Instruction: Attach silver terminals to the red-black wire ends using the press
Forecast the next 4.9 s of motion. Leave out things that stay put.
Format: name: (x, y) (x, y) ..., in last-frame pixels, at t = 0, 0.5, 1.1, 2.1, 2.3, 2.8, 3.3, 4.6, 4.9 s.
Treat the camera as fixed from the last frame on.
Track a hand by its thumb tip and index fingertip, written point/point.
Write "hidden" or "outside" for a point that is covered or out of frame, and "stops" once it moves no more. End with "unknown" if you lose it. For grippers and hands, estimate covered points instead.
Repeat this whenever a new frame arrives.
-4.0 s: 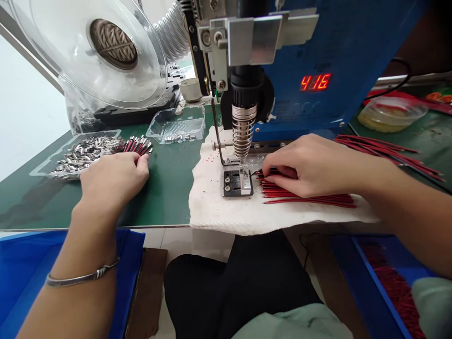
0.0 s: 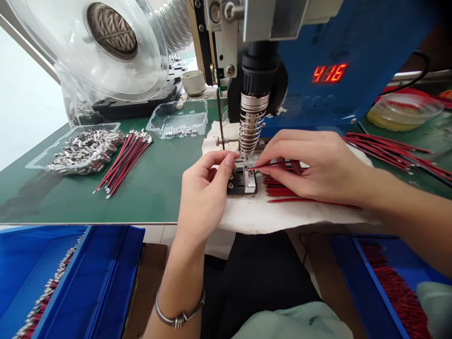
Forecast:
left hand: (238, 151)/(240, 161) (247, 160)/(238, 165) (245, 158)/(238, 167) (248, 158)/(238, 167) (245, 158)/(238, 166) (248, 155)/(240, 167) (248, 160)/(238, 165) (244, 157)/(238, 168) (248, 159)/(240, 168)

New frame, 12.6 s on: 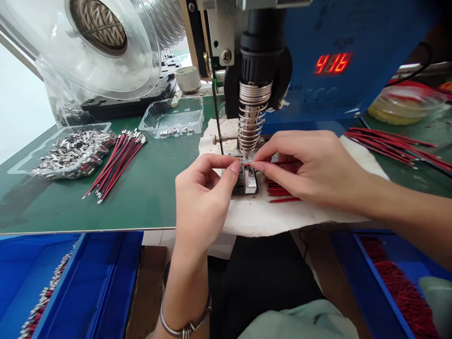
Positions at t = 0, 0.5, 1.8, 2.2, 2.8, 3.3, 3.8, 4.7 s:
left hand: (240, 162)/(237, 169) (241, 162)/(238, 170) (240, 162)/(238, 169) (241, 161)/(239, 169) (241, 159)/(239, 168) (241, 161)/(238, 170) (243, 160)/(239, 170) (231, 153)/(236, 175)

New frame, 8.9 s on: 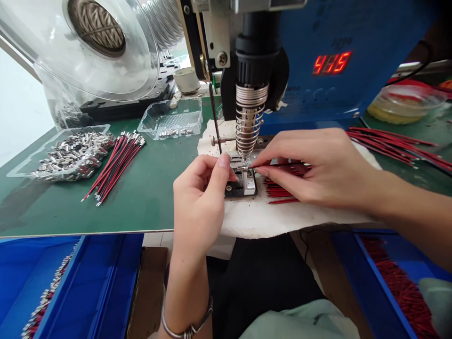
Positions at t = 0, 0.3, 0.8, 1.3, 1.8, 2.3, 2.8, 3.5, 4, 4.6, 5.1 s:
red-black wire: (255, 168) (255, 169) (255, 167) (254, 162) (255, 160) (255, 160) (255, 160) (257, 164) (280, 167) (290, 214) (287, 213)
silver terminal: (241, 169) (241, 169) (241, 169) (241, 166) (242, 163) (242, 163) (242, 163) (242, 166) (256, 168) (241, 197) (239, 198)
left hand: (226, 155)/(232, 181) (226, 154)/(234, 180) (229, 155)/(233, 181) (227, 152)/(232, 181) (224, 155)/(232, 181) (227, 154)/(233, 181) (227, 154)/(232, 181) (225, 152)/(231, 182) (207, 170)/(230, 197) (290, 213)/(316, 235) (291, 215)/(308, 251)
right hand: (259, 167)/(253, 175) (258, 168)/(252, 176) (259, 166)/(253, 177) (259, 161)/(252, 172) (260, 160)/(252, 168) (260, 159)/(253, 168) (261, 157)/(252, 166) (258, 163)/(251, 169) (267, 166)/(282, 178) (267, 203)/(281, 226) (262, 203)/(276, 222)

